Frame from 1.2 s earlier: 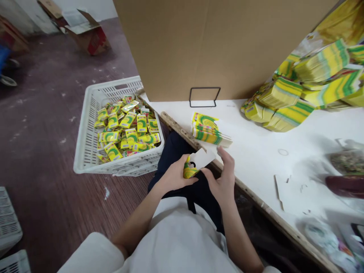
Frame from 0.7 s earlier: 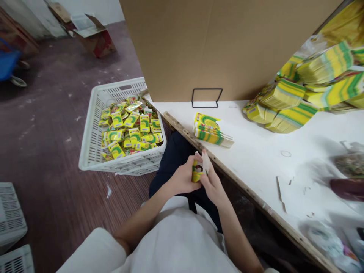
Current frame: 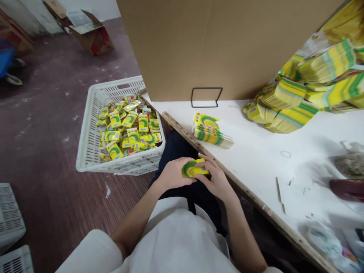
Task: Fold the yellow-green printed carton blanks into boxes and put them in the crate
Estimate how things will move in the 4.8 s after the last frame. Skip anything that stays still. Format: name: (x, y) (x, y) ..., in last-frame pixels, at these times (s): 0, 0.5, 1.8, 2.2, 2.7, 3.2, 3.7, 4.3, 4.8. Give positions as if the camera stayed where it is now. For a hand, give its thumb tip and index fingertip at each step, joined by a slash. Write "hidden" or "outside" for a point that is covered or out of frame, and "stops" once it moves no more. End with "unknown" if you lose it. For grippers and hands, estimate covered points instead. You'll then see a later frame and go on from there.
yellow-green printed carton: hidden hidden hidden (209, 146) (227, 154) stops
left hand: (195, 182)/(197, 164) (181, 154)/(177, 148) (177, 152)/(182, 148) (163, 152)/(178, 147) (158, 144)/(178, 145) (159, 146)/(180, 146) (162, 160)/(180, 150) (170, 161)/(186, 156) (175, 156)/(182, 157)
right hand: (195, 174)/(193, 165) (220, 146)/(218, 145) (180, 176)/(187, 167) (210, 162)/(217, 156) (231, 164)/(230, 158) (236, 163)/(236, 161) (184, 177)/(188, 170) (184, 178)/(192, 174) (182, 177)/(187, 168)

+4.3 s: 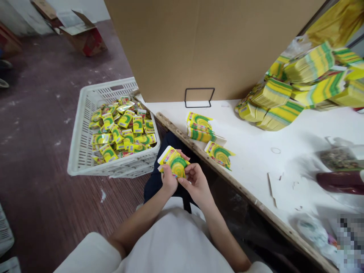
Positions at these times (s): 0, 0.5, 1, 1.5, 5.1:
yellow-green printed carton: (175, 162) (174, 162) (190, 172) (200, 168) hidden
left hand: (162, 161)/(180, 155) (168, 156)/(176, 156) (176, 158)/(184, 145) (203, 184)/(198, 159) (143, 128)/(141, 128)
right hand: (179, 178)/(186, 173) (177, 177)/(181, 167) (203, 173)/(195, 171) (206, 167)/(205, 157) (230, 156)/(227, 158)

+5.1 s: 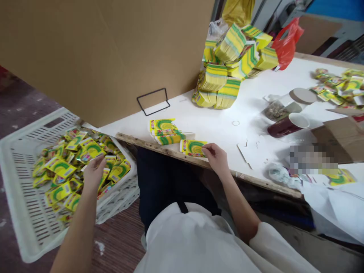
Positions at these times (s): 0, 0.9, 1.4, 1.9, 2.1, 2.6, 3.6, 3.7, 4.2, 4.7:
yellow-green printed carton: (194, 148) (192, 153) (167, 183) (165, 177) (171, 176) (174, 182) (174, 180) (171, 183) (108, 169) hidden
left hand: (108, 158)/(106, 159) (169, 185)/(169, 163) (161, 185)/(166, 166) (157, 179)/(164, 171) (164, 172)/(167, 171) (183, 193)/(174, 167) (176, 188)/(171, 172) (175, 191)/(171, 174) (111, 178)/(123, 169) (143, 172)/(145, 166)
right hand: (202, 148)/(202, 150) (205, 157)/(209, 157) (176, 188)/(178, 182) (171, 187)/(171, 177) (181, 176)/(177, 178) (179, 182)/(170, 173) (180, 177)/(172, 166) (180, 182)/(171, 177) (171, 149)/(172, 139) (171, 133)/(175, 130)

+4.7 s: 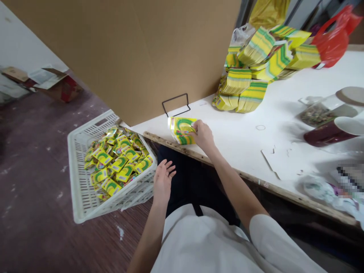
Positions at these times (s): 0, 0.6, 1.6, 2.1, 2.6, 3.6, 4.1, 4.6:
yellow-green printed carton: (184, 126) (167, 170) (194, 175) (187, 172) (187, 178) (122, 164) stops
yellow-green printed carton: hidden hidden hidden hidden hidden (167, 167) (170, 170) (176, 167)
left hand: (164, 165)/(165, 160) (157, 167)/(165, 164) (194, 187)/(191, 166) (185, 181)/(183, 165) (190, 189)/(189, 171) (162, 170)/(166, 159) (170, 169)/(169, 166) (151, 167)/(157, 157)
right hand: (190, 133)/(194, 130) (172, 182)/(176, 172) (189, 170)/(186, 161) (192, 172)/(181, 162) (188, 185)/(183, 176) (180, 171)/(182, 165) (177, 180)/(178, 172) (192, 165)/(186, 166)

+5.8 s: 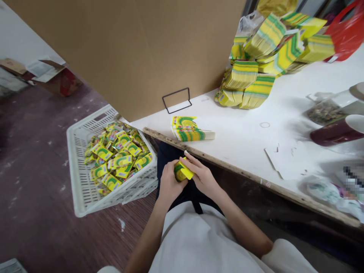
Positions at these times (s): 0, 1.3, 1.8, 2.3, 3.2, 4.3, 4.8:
yellow-green printed carton: hidden (185, 120) (162, 171) (173, 167) (190, 173) (181, 168) (176, 167)
left hand: (184, 177)/(180, 163) (163, 161)/(169, 159) (149, 168)/(164, 166) (167, 163)/(168, 165) (191, 182)/(186, 169) (184, 177)/(179, 161) (182, 174)/(176, 160)
right hand: (189, 172)/(177, 160) (193, 128)/(195, 124) (166, 193)/(173, 173) (182, 169)/(181, 171) (188, 166)/(198, 149) (182, 176)/(179, 154) (178, 169)/(172, 161)

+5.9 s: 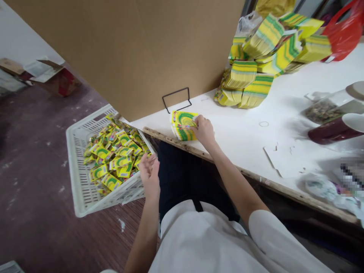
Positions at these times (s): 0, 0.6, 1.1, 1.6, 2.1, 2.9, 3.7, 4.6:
yellow-green printed carton: (185, 120) (163, 168) (178, 171) (183, 167) (177, 172) (179, 169) (182, 165) (166, 157)
left hand: (157, 160)/(148, 154) (151, 167)/(162, 163) (144, 163)/(156, 150) (188, 175)/(175, 157) (187, 180)/(184, 167) (185, 178)/(174, 152) (186, 173)/(178, 161) (171, 162)/(162, 154)
right hand: (188, 124)/(196, 123) (167, 186)/(171, 168) (189, 165)/(181, 168) (182, 159)/(196, 142) (176, 178)/(168, 161) (181, 173)/(174, 161) (181, 163)/(180, 154) (182, 165)/(183, 143)

